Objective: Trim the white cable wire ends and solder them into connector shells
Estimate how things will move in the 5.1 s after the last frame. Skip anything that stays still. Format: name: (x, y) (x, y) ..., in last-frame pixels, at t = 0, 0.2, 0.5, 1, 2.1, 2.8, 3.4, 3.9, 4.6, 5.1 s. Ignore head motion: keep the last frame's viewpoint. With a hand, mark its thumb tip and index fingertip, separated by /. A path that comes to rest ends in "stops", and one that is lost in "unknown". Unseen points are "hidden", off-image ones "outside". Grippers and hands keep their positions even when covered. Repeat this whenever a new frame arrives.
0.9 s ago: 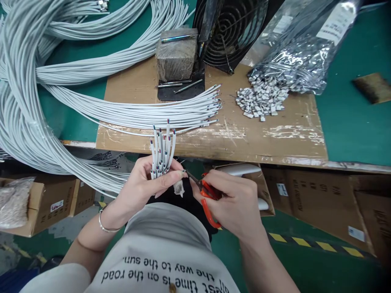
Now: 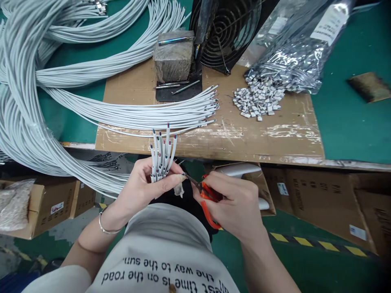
orange-handled scissors: (205, 193) (204, 194) (211, 199) (229, 184) (202, 194) (202, 193) (200, 192) (220, 190) (226, 185) (218, 186)
bunch of white cables: (160, 164) (158, 164) (154, 166) (153, 167) (154, 164) (155, 165) (155, 164) (151, 168) (154, 166) (156, 162)
left hand: (189, 175)/(180, 177) (189, 175)/(182, 177) (190, 183)/(183, 183) (185, 176)/(178, 179) (185, 175)/(181, 173) (186, 176)/(182, 175) (185, 175)/(180, 174) (185, 176)/(180, 176) (183, 171)/(178, 154) (178, 161)/(177, 169)
right hand: (200, 184)/(221, 204) (198, 183)/(216, 206) (209, 175)/(221, 204) (204, 168)/(206, 184) (198, 185)/(216, 205) (199, 184)/(214, 206) (200, 179)/(209, 205) (210, 172)/(216, 199) (200, 172)/(197, 179) (192, 171)/(194, 180)

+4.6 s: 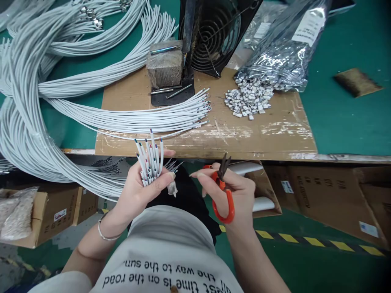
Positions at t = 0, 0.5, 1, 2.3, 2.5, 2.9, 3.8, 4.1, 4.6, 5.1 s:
orange-handled scissors: (221, 184) (212, 185) hidden (203, 173) (195, 168) (201, 171) (220, 170) (209, 180) (202, 189) (200, 191)
bunch of white cables: (150, 168) (152, 164) (143, 157) (151, 161) (155, 166) (155, 168) (149, 169) (149, 170) (143, 168) (142, 168)
left hand: (177, 171)/(173, 155) (173, 162)/(173, 170) (162, 155)/(166, 166) (161, 165)/(159, 166) (167, 174)/(164, 169) (171, 178)/(168, 172) (173, 175)/(173, 181) (172, 177)/(176, 184) (167, 173)/(177, 174) (167, 174)/(176, 175)
right hand: (195, 173)/(192, 179) (187, 172)/(190, 180) unknown

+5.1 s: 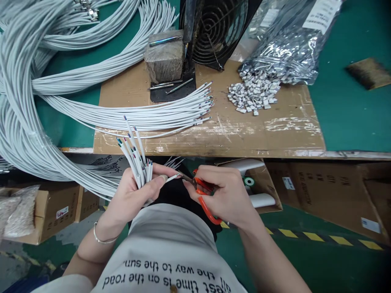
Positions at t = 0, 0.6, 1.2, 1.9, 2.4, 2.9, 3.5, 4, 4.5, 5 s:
orange-handled scissors: (202, 190) (202, 190) (217, 182) (226, 182) (242, 176) (206, 176) (262, 171) (214, 184) (266, 182) (212, 182)
bunch of white cables: (142, 168) (142, 167) (143, 166) (152, 160) (159, 162) (160, 171) (159, 171) (164, 172) (155, 161) (163, 169)
left hand: (167, 174)/(177, 175) (166, 176)/(175, 176) (168, 174)/(178, 169) (167, 168)/(168, 169) (172, 173)/(168, 176) (183, 190)/(170, 185) (182, 192)/(169, 187) (184, 186)/(175, 188) (170, 170)/(169, 173) (185, 187)/(175, 181)
right hand: (189, 182)/(214, 195) (189, 182)/(214, 197) (195, 167)/(206, 188) (197, 177)/(202, 186) (213, 170)/(211, 172) (179, 177)/(179, 174) (214, 159)/(208, 161) (185, 172)/(188, 183) (234, 167)/(235, 171) (181, 177)/(180, 172)

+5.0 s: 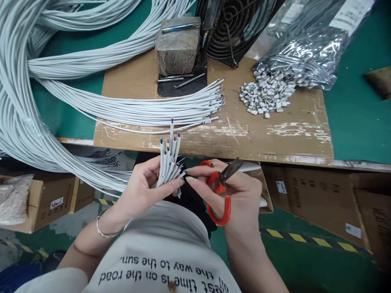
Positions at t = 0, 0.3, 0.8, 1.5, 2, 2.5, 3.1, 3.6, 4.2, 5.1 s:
orange-handled scissors: (219, 183) (216, 181) (246, 179) (232, 176) (221, 179) (206, 194) (211, 197) (227, 187) (216, 181) (231, 185)
bunch of white cables: (167, 167) (168, 167) (164, 159) (167, 169) (168, 170) (165, 168) (165, 169) (167, 167) (167, 162) (168, 165)
left hand: (189, 187)/(180, 180) (186, 182)/(180, 180) (180, 169)/(176, 171) (188, 185)/(178, 187) (188, 185)/(178, 189) (187, 175)/(185, 179) (187, 178)/(185, 182) (189, 177)/(185, 179) (178, 176)/(178, 172) (185, 179)/(173, 176)
right hand: (186, 176)/(186, 172) (185, 175)/(186, 180) (219, 169)/(221, 175) (200, 163)/(202, 179) (201, 166)/(201, 192) (189, 188)/(206, 201) (197, 189)/(223, 203) (195, 175)/(197, 183) (187, 176)/(187, 176) (206, 175)/(204, 176)

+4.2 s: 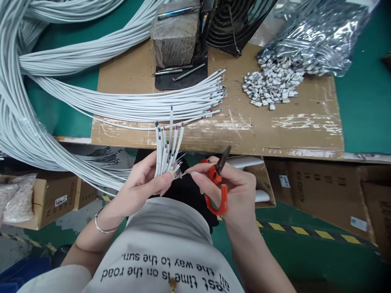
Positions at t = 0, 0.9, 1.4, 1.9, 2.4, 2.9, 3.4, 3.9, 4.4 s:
orange-handled scissors: (216, 177) (233, 181) (214, 178) (202, 190) (205, 192) (227, 183) (230, 157) (207, 172) (238, 164)
bunch of white cables: (165, 159) (166, 162) (167, 165) (164, 165) (164, 165) (165, 163) (170, 169) (161, 162) (160, 166)
left hand: (177, 173)/(177, 169) (184, 176)/(172, 173) (187, 183)/(176, 184) (185, 176)/(180, 177) (185, 178)/(180, 179) (185, 178)/(182, 180) (189, 186)/(187, 187) (182, 171)/(181, 177) (187, 176)/(182, 185)
right hand: (186, 173)/(186, 173) (207, 171)/(204, 172) (192, 166)/(194, 179) (184, 188)/(207, 199) (191, 187)/(221, 199) (200, 169)/(213, 190) (192, 157)/(199, 160) (182, 170)/(187, 175) (202, 160)/(206, 172)

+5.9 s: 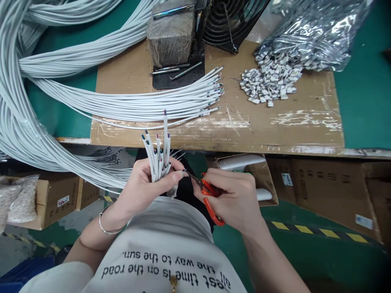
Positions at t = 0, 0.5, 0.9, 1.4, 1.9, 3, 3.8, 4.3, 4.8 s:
orange-handled scissors: (207, 191) (205, 189) (204, 188) (205, 190) (245, 178) (209, 188) (202, 188) (203, 188) (206, 188)
bunch of white cables: (159, 162) (152, 165) (155, 165) (155, 165) (153, 156) (154, 157) (153, 161) (154, 161) (159, 163)
left hand: (186, 171)/(182, 173) (182, 171)/(182, 175) (182, 171)/(183, 178) (183, 172)/(183, 177) (175, 163)/(182, 163) (176, 165)/(177, 174) (176, 168)/(180, 172) (176, 169)/(181, 175) (180, 174)/(181, 187)

